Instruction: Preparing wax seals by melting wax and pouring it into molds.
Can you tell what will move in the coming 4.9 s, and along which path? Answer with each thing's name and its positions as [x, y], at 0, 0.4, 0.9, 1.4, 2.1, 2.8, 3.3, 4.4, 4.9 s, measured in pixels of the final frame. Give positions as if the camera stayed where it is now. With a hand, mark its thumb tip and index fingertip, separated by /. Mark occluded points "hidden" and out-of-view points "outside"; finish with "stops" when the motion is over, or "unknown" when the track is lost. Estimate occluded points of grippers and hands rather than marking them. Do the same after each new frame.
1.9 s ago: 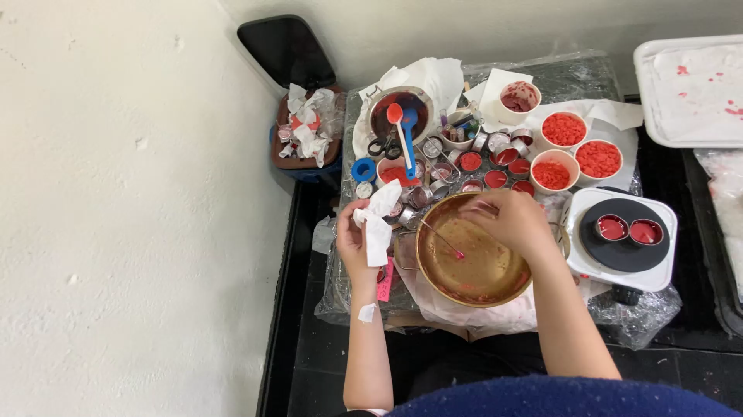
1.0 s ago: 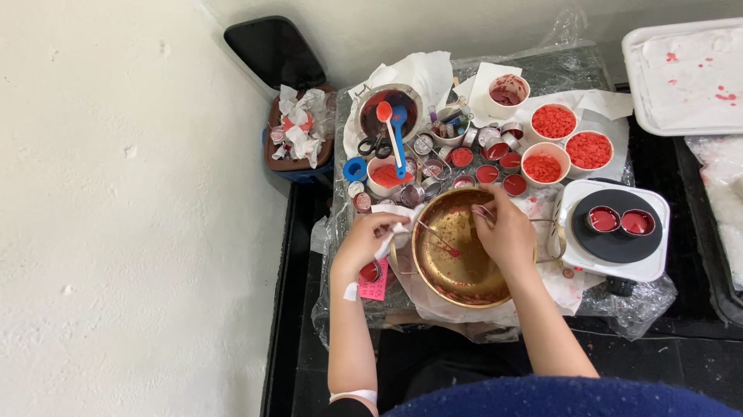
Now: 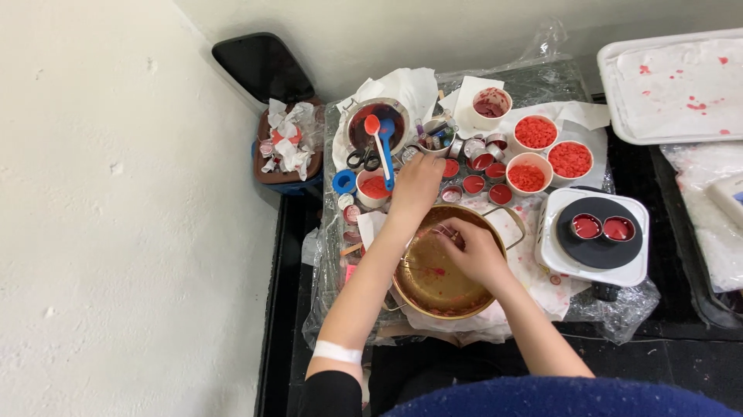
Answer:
tealight tin with red wax: [449, 168] [453, 170] [440, 210] [435, 226] [408, 234] [406, 228] [418, 227] [421, 237] [415, 232]
thin wax-tipped metal stick: [420, 266] [420, 266] [420, 266] [420, 266] [413, 270] [434, 235] [437, 233] [433, 235] [428, 228]
small tin with dark wax residue: [448, 234] [462, 233] [472, 233] [464, 232] [462, 238] [460, 243] [460, 244] hidden hidden
left hand: [434, 173]/[437, 167] [435, 155]/[433, 146] [430, 202]/[442, 195] [436, 241]/[429, 213] [401, 244]/[411, 222] [393, 230]/[407, 219] [419, 239]/[412, 215] [416, 242]/[423, 226] [408, 239]/[421, 221]
right hand: [439, 239]/[438, 229] [451, 234]/[450, 230] [477, 220]/[463, 220] [456, 230]/[447, 228] [421, 270]/[422, 253] [445, 243]/[438, 224] [446, 242]/[437, 224] [442, 240]/[433, 227] [446, 237]/[428, 217]

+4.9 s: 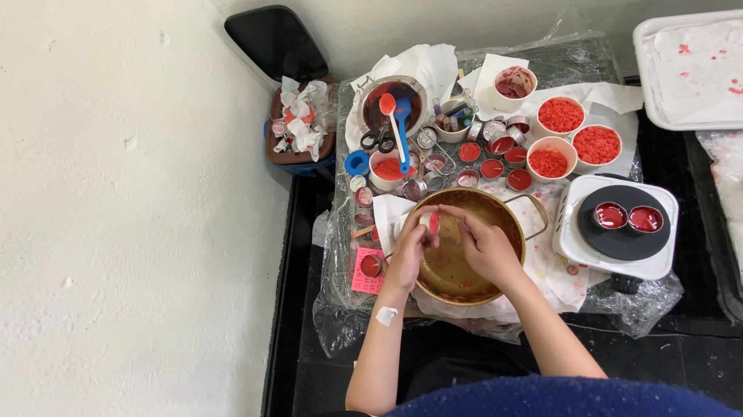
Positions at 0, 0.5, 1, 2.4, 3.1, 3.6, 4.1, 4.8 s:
thin wax-tipped metal stick: [453, 220] [451, 213] [452, 231] [452, 241] [456, 224] [455, 218] [452, 237] [451, 242]
small tin with dark wax residue: hidden [478, 232] [476, 242] [472, 246] [482, 237] [480, 233] [479, 242] [478, 246]
left hand: [422, 227]/[435, 210] [440, 235]/[429, 209] [443, 235]/[433, 204] [442, 242]/[441, 209] [452, 241]/[437, 211] [446, 234]/[442, 216] [437, 240]/[439, 223] [439, 242]/[438, 227]
right hand: [462, 227]/[444, 206] [464, 224]/[461, 211] [461, 239]/[457, 228] [455, 245]/[449, 234] [465, 232]/[465, 223] [465, 225]/[456, 210] [461, 242]/[456, 237] [459, 245]/[454, 239]

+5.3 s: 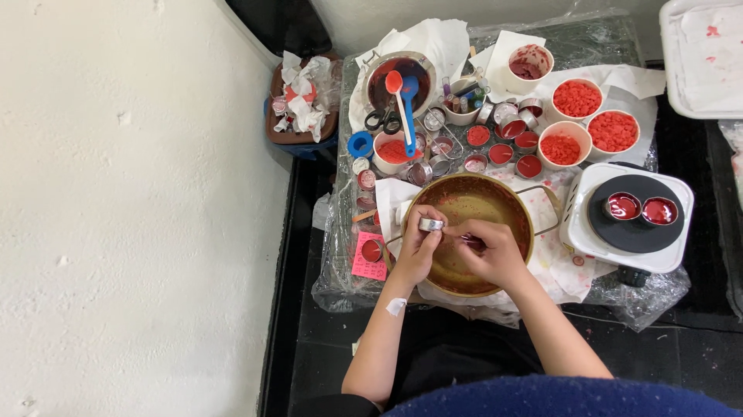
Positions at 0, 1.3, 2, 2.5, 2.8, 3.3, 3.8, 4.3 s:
tealight tin with red wax: [431, 225] [440, 222] [457, 217] [434, 220] [432, 229] [424, 230] [439, 212] [445, 220]
thin wax-tipped metal stick: [453, 235] [468, 212] [466, 212] [464, 213] [462, 222] [477, 211] [462, 216] [463, 225]
small tin with dark wax residue: [472, 242] [491, 226] [494, 223] [489, 224] [484, 230] [498, 218] [491, 227] [488, 231]
left hand: [439, 233]/[437, 219] [436, 227]/[437, 213] [450, 222]/[457, 200] [440, 225]/[440, 207] [455, 227]/[452, 221] [444, 218]/[447, 222] [451, 221]/[446, 199] [457, 228]/[457, 209]
right hand: [457, 241]/[451, 231] [473, 218]/[464, 202] [465, 226]/[467, 209] [473, 220]/[466, 212] [466, 226]/[466, 222] [482, 214]/[480, 214] [471, 224]/[465, 216] [468, 229]/[464, 223]

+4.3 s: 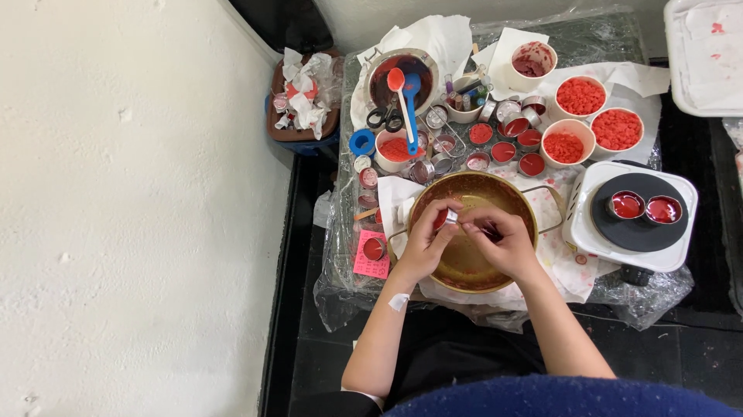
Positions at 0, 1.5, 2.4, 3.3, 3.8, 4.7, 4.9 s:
thin wax-tipped metal stick: [463, 224] [463, 217] [464, 209] stops
left hand: [457, 226]/[458, 207] [459, 227]/[455, 210] [420, 206]/[446, 210] [425, 216]/[435, 198] [429, 213]/[450, 207] [425, 214]/[436, 207] [427, 213]/[437, 204]
right hand: [468, 228]/[465, 221] [468, 222]/[467, 217] [472, 218]/[465, 208] [465, 220]/[465, 212] [468, 218]/[466, 210] [469, 218]/[458, 195] [468, 221]/[454, 194]

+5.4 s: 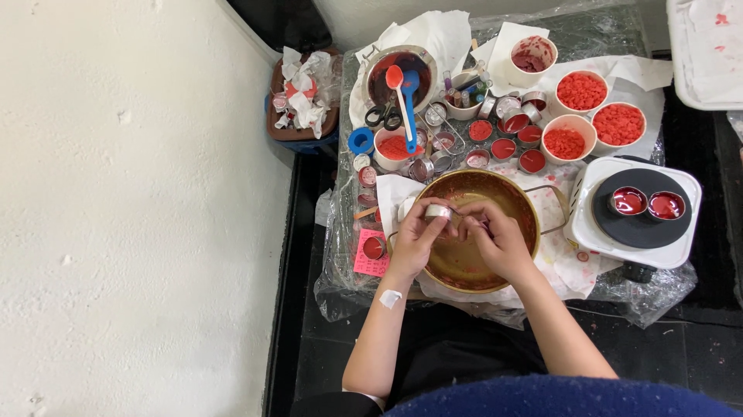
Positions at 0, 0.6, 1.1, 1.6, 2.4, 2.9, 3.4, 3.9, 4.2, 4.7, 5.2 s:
right hand: [468, 220]/[461, 213] [467, 224]/[461, 218] [465, 230]/[461, 230] [469, 226]/[459, 217] [463, 233]/[454, 227] [470, 227]/[460, 220] stops

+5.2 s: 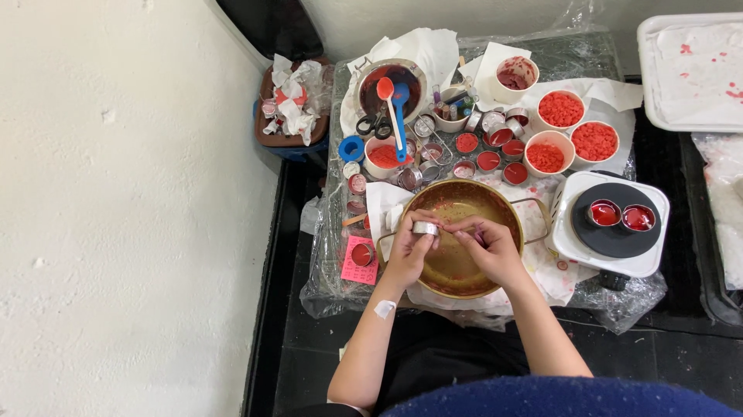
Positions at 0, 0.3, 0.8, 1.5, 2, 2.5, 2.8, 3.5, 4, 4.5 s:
thin wax-tipped metal stick: [448, 231] [449, 234] [449, 233] [450, 237] [451, 234] [449, 232] [450, 234] [453, 238] [457, 231] [469, 220]
left hand: [431, 234]/[431, 224] [436, 237]/[439, 228] [434, 235]/[437, 225] [437, 233]/[439, 226] [439, 235]/[443, 227] [438, 232]/[441, 224] [438, 233]/[441, 222] [439, 234]/[441, 219] [450, 229]/[447, 228] [462, 233]/[453, 222]
right hand: [458, 237]/[450, 231] [454, 236]/[448, 232] [457, 238]/[449, 233] [456, 241]/[450, 233] [458, 237]/[450, 229] [458, 236]/[451, 228] [458, 238]/[449, 230] [459, 242]/[451, 234] [460, 235]/[464, 232] [475, 229]/[480, 224]

